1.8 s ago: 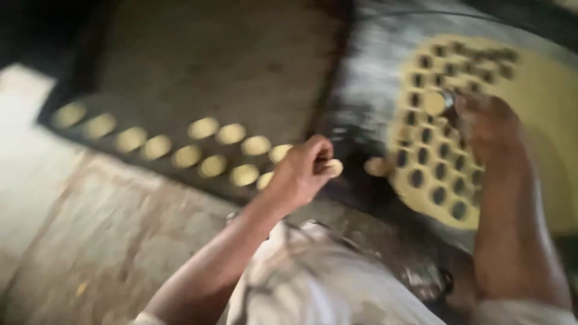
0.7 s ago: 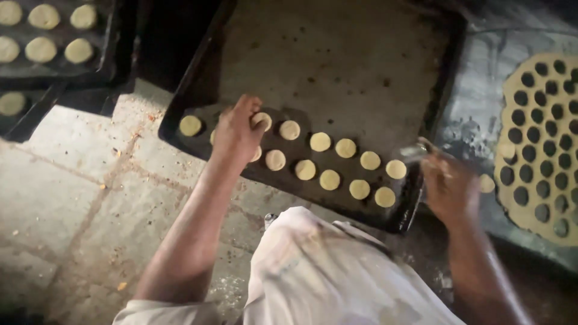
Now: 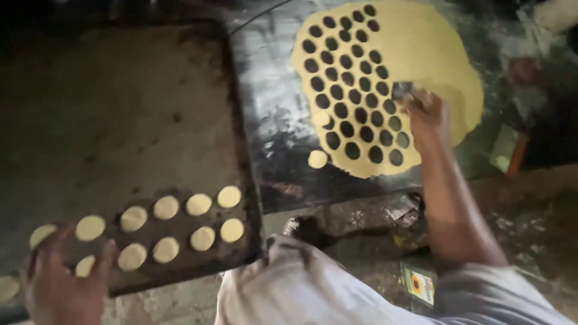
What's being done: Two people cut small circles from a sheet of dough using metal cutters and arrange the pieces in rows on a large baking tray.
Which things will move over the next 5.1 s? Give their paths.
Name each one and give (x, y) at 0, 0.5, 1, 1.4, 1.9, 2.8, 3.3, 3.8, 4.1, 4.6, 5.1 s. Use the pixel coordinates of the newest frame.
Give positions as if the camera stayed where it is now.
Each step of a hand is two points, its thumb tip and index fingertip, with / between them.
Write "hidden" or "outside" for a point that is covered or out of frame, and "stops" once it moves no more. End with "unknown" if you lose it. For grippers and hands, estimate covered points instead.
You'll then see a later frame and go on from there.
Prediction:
small metal round cutter: (402, 90) (396, 33) (294, 127) (414, 66) (404, 34) (145, 216) (85, 226) (286, 177) (361, 146) (425, 30) (396, 26)
round dough piece: hidden hidden hidden (284, 147) (287, 151) (132, 264) (52, 264) (26, 248) hidden hidden hidden
round dough piece: hidden hidden hidden hidden hidden (136, 224) (39, 245) stops
left hand: (108, 244)/(72, 234) (203, 223)/(172, 204) (276, 154)/(272, 140) (291, 150)/(287, 134) (296, 146)/(292, 140) (116, 282)/(96, 284) (26, 281)/(9, 282) outside (28, 269)/(25, 263) (182, 217)/(174, 215) (220, 217)/(207, 213)
right hand: (410, 100)/(413, 93) (411, 36)/(406, 23) (315, 127)/(308, 127) (425, 69)/(418, 69) (418, 35)/(411, 29) (153, 210)/(152, 215) (102, 225)/(95, 217) (297, 182)/(300, 179) (375, 153)/(372, 150) (436, 34)/(436, 27) (406, 21)/(407, 25)

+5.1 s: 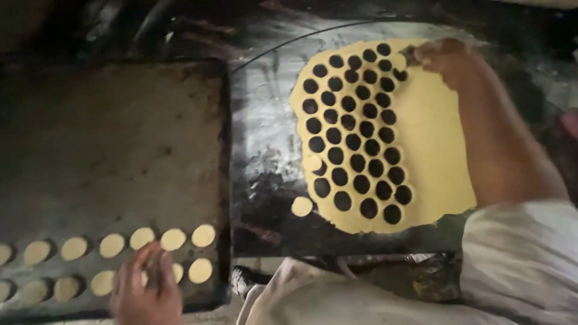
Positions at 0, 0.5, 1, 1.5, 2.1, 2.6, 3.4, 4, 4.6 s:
small metal round cutter: (407, 58) (289, 173) (449, 196) (438, 175) (265, 188) (302, 195) (372, 215) (469, 186) (435, 146)
round dough piece: (398, 61) (345, 118) (276, 191) (256, 208) (167, 214) (201, 196) stops
round dough piece: hidden hidden hidden hidden (248, 194) (228, 190) stops
left hand: (166, 252)/(152, 247) (245, 187)/(250, 170) (278, 192)/(275, 180) (252, 210)/(244, 192) (176, 210)/(164, 198) (216, 194)/(211, 181) (243, 182)/(242, 163) (222, 180)/(225, 164) (238, 202)/(235, 189)
right hand: (417, 54)/(421, 58) (304, 177)/(301, 171) (462, 205)/(453, 202) (443, 181)/(440, 179) (278, 191)/(277, 189) (309, 208)/(315, 199) (382, 225)/(386, 210) (477, 200)/(479, 194) (452, 149)/(444, 150)

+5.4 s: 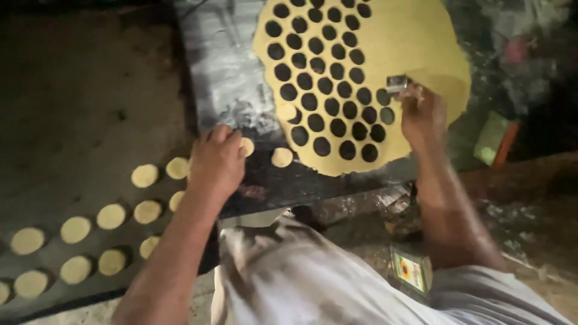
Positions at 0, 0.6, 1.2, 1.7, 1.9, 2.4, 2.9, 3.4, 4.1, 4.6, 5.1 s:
small metal round cutter: (396, 85) (361, 70) (133, 167) (243, 151) (320, 142) (396, 82) (368, 56) (311, 102) (375, 42) (160, 153) (43, 194)
round dough piece: (245, 146) (250, 154) (99, 205) (94, 189) (82, 189) stops
round dough piece: hidden (352, 75) (244, 123) (119, 178) stops
round dough piece: hidden hidden hidden hidden hidden hidden (360, 60) (253, 151) (263, 155) (126, 222) outside
round dough piece: hidden hidden hidden hidden hidden hidden hidden hidden hidden (160, 154) (45, 200)
left hand: (244, 151)/(240, 136) (250, 154)/(246, 146) (102, 201)/(82, 199) (116, 194)/(90, 164) (122, 189)/(96, 154) (141, 188)/(119, 169) (181, 189)/(166, 171) (244, 153)/(243, 136) (262, 152)/(256, 145) (145, 214)/(121, 207) (17, 243)/outside
right hand: (407, 93)/(403, 92) (374, 68)/(372, 73) (155, 172)/(152, 174) (256, 156)/(257, 142) (332, 150)/(334, 145) (404, 86)/(402, 79) (380, 56)/(376, 56) (322, 111)/(317, 105) (393, 43)/(391, 40) (170, 148)/(174, 146) (58, 192)/(48, 184)

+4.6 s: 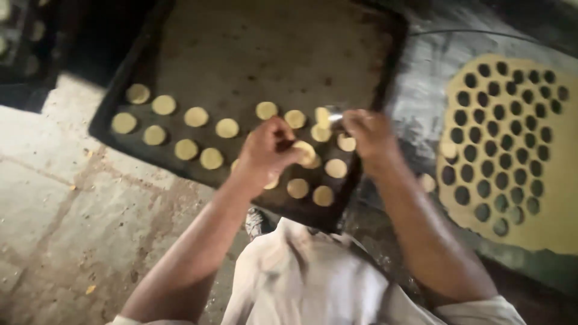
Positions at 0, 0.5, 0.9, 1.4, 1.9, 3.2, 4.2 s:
small metal round cutter: (332, 116) (250, 96) (372, 155) (499, 186) (572, 141) (493, 177) outside
round dough piece: (303, 153) (200, 118) (213, 100) (222, 93) stops
round dough piece: (322, 117) (241, 104) stops
round dough piece: hidden hidden hidden hidden hidden (385, 150) (274, 162)
left hand: (303, 155)/(290, 139) (202, 119)/(186, 111) (220, 105)/(213, 80) (222, 99)/(214, 72) (290, 168)/(286, 144) (389, 153)/(394, 141) (274, 162)/(266, 149)
right hand: (346, 117)/(344, 118) (260, 101)/(258, 91) (383, 164)/(380, 159) (504, 212)/(502, 206) outside (504, 191)/(505, 185) outside

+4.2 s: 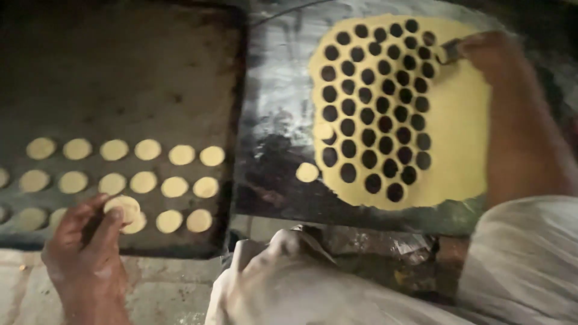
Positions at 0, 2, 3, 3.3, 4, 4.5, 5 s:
small metal round cutter: (450, 51) (397, 163) (461, 44) (390, 93) (426, 85) (464, 19) (342, 65)
round dough piece: (122, 210) outside stops
round dough piece: (440, 54) (11, 157) stops
round dough piece: hidden hidden hidden (387, 97) (286, 157) (303, 133) (258, 152)
left hand: (118, 212)/(105, 200) outside (149, 235)/(137, 226) (203, 203)/(197, 189) (279, 163)/(276, 148) (286, 152)/(283, 136) (271, 156)/(259, 149)
right hand: (460, 49)/(463, 49) (399, 198)/(397, 194) (478, 44)/(481, 31) (407, 96)/(400, 96) (434, 89)/(433, 86) (476, 25)/outside (356, 76)/(352, 76)

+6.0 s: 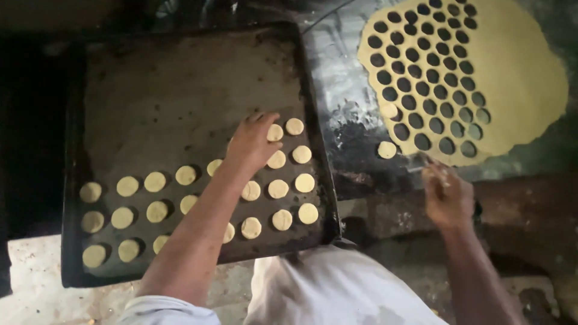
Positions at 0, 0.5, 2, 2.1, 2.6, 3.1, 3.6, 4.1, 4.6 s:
small metal round cutter: (415, 162) (528, 175) (368, 152) (363, 153) (534, 119) (492, 93) (277, 139) (295, 131) (438, 149)
round dough piece: hidden hidden hidden (350, 160) (342, 167) (344, 179) (255, 189) (215, 155) (218, 136)
round dough piece: hidden hidden hidden hidden hidden (473, 97) (270, 137) (245, 136) (245, 136)
left hand: (280, 146)/(277, 118) (279, 137)/(269, 110) (340, 158)/(338, 146) (344, 158)/(343, 146) (342, 172)/(342, 159) (343, 181)/(338, 172) (256, 188)/(243, 182) (214, 152)/(207, 144) (227, 142)/(218, 122)
right hand: (426, 174)/(430, 163) (536, 180)/(529, 182) (382, 156)/(381, 156) (381, 155)/(378, 157) (546, 123)/(543, 113) (505, 92)/(501, 90) (288, 135)/(286, 143) (310, 139)/(311, 134) (455, 160)/(454, 163)

